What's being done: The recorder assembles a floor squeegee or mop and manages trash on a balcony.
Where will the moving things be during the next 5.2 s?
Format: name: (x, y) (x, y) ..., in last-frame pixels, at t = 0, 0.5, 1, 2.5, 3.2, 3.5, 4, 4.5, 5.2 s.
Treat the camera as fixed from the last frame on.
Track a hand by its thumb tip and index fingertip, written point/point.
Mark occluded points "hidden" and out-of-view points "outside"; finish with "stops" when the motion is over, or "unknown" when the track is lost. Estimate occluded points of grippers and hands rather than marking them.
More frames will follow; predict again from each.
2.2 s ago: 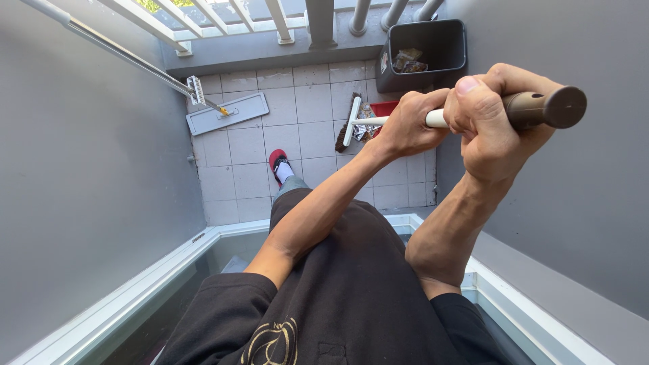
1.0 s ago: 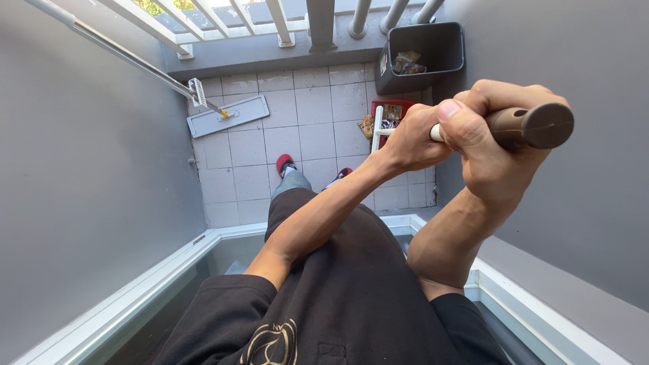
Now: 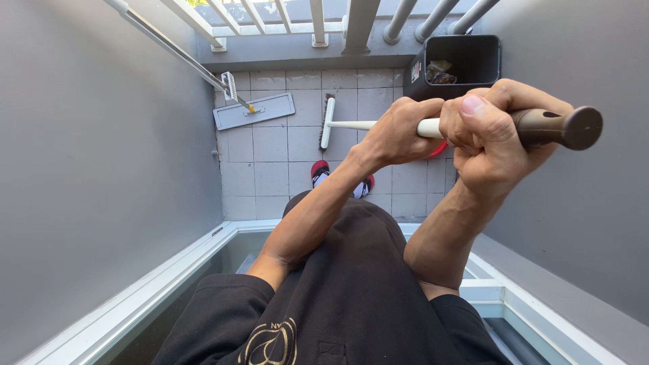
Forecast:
white broom with brown grip: (427, 128) (415, 113) (428, 116) (393, 110) (409, 103) (443, 110) (490, 123) (525, 130) (547, 137)
left hand: (445, 136)/(449, 122) (427, 123)/(433, 115) (442, 125)/(447, 119) (414, 121)/(421, 107) (420, 111)/(424, 106) (452, 118)/(456, 112) (494, 128)/(497, 125) (526, 134)/(533, 130) (549, 137)/(547, 139)
right hand: (478, 100)/(492, 109) (458, 77)/(469, 116) (468, 77)/(477, 115) (432, 74)/(442, 88) (451, 65)/(457, 97) (493, 73)/(501, 114) (554, 91)/(558, 133) (596, 96)/(597, 139) (608, 103)/(604, 144)

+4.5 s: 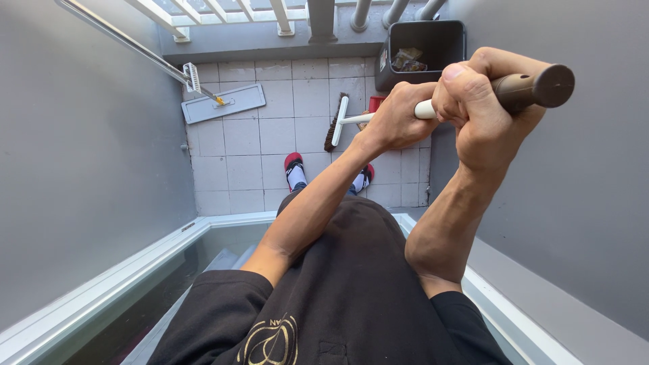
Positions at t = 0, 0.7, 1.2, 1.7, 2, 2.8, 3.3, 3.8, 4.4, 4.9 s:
white broom with brown grip: (424, 109) (448, 116) (451, 125) (437, 121) (409, 114) (389, 97) (415, 95) (432, 97) (427, 113) (410, 112)
left hand: (439, 115)/(445, 111) (463, 118)/(462, 120) (469, 126)/(466, 127) (453, 125)/(459, 119) (422, 120)/(429, 114) (403, 105)/(407, 102) (435, 102)/(434, 101) (448, 101)/(443, 101) (447, 113)/(439, 119) (429, 115)/(431, 115)
right hand: (462, 68)/(470, 115) (477, 76)/(483, 120) (482, 86)/(490, 124) (486, 80)/(491, 118) (455, 75)/(466, 122) (422, 56)/(432, 95) (447, 46)/(456, 85) (461, 48)/(467, 92) (443, 65)/(451, 107) (438, 67)/(448, 115)

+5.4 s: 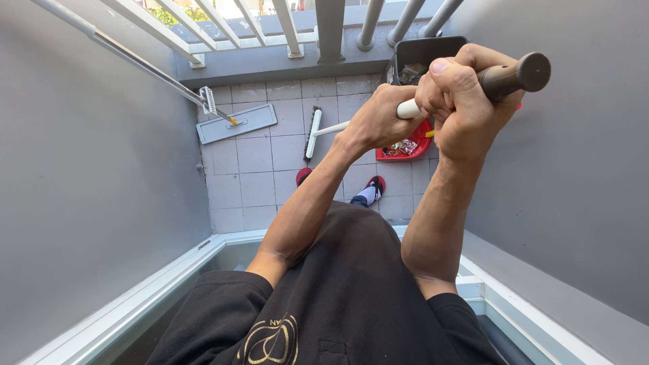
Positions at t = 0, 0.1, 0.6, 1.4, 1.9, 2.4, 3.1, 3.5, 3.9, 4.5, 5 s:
white broom with brown grip: (407, 109) (401, 108) (403, 109) (446, 111) (459, 111) (459, 114) (451, 123) (446, 126) (436, 127) (407, 124) (459, 148)
left hand: (424, 113)/(423, 114) (418, 112)/(419, 112) (420, 112)/(420, 109) (463, 113)/(459, 114) (474, 111)/(471, 112) (469, 115)/(467, 117) (468, 123)/(459, 131) (465, 127)/(453, 133) (460, 134)/(445, 136) (436, 142)/(419, 130) (473, 162)/(470, 161)
right hand: (447, 66)/(460, 104) (439, 65)/(454, 100) (435, 65)/(445, 100) (485, 66)/(496, 102) (492, 67)/(503, 105) (483, 70)/(499, 108) (466, 82)/(477, 122) (466, 73)/(470, 119) (469, 76)/(477, 102) (463, 59)/(472, 93) (500, 118)/(550, 113)

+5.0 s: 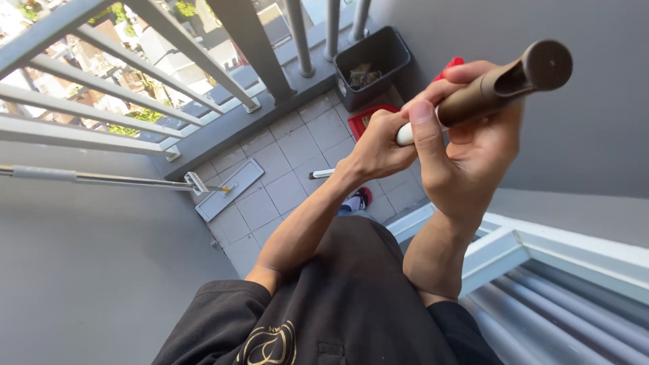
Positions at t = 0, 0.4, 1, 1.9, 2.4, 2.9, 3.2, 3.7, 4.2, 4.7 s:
white broom with brown grip: (406, 135) (477, 151) (495, 173) (535, 186) (541, 184) (564, 174) (567, 169) (582, 155) (561, 152) (531, 159)
left hand: (429, 136)/(426, 137) (497, 165)/(492, 161) (565, 183)/(565, 173) (580, 200)/(589, 187) (583, 195)/(596, 183) (630, 185)/(618, 179) (626, 179)/(625, 170) (632, 159)/outside (601, 155)/(643, 127) (577, 133)/(597, 113)
right hand: (415, 105)/(449, 84) (507, 138)/(528, 113) (607, 150)/(619, 134) outside outside outside outside outside outside (594, 144)/(633, 138)

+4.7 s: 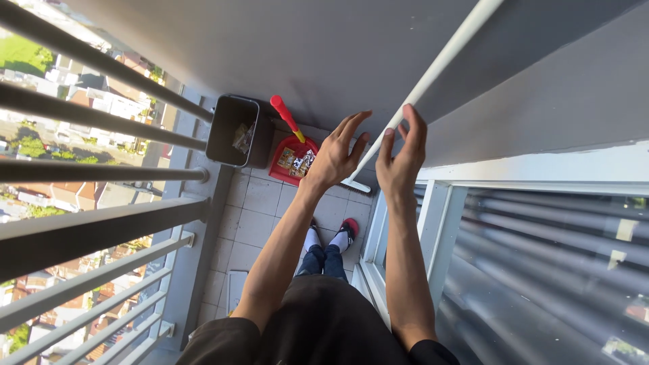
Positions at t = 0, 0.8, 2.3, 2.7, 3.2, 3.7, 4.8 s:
red long-handled dustpan: (294, 158) (294, 158) (294, 158) (294, 158) (299, 150) (297, 150) (281, 176)
pile of foil wrappers: (296, 162) (296, 162) (296, 162) (296, 162) (296, 162) (296, 162) (278, 183)
left hand: (368, 136)/(367, 109) (271, 186)/(257, 163) (248, 135)/(240, 115) (264, 117)/(255, 98) (277, 109)/(270, 91) (275, 112)/(271, 95) (267, 140)/(254, 120)
right hand: (391, 129)/(408, 106) (290, 175)/(300, 144) (263, 133)/(276, 109) (272, 115)/(283, 93) (277, 108)/(285, 87) (271, 101)/(278, 92) (243, 123)/(259, 112)

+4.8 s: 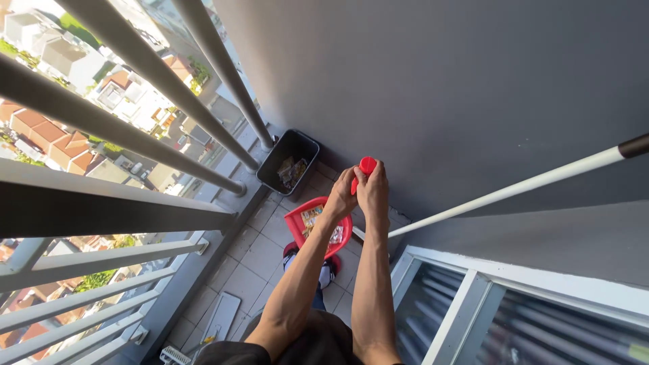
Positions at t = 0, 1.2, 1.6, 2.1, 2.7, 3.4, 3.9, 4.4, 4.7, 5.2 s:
red long-handled dustpan: (327, 218) (305, 202) (298, 193) (285, 184) (275, 170) (297, 164) (305, 160) (312, 158) stops
pile of foil wrappers: (319, 223) (300, 200) (294, 189) (287, 182) (279, 171) (299, 166) (305, 158) (310, 158) (306, 161) (312, 159)
left hand: (365, 187)/(360, 167) (339, 206)/(347, 183) (308, 206)/(307, 183) (282, 219)/(285, 191) (261, 219)/(269, 192) (254, 209)/(272, 199) (262, 195)/(271, 201) (275, 206)/(277, 198) (270, 208)/(274, 198) (261, 215)/(267, 198)
right hand: (357, 168)/(370, 163) (318, 191)/(350, 184) (326, 181)/(320, 183) (306, 197)/(306, 191) (292, 188)/(292, 186) (295, 191)/(292, 190) (291, 192)/(294, 189) (292, 191)/(300, 188) (288, 190)/(301, 187) (282, 190)/(296, 184)

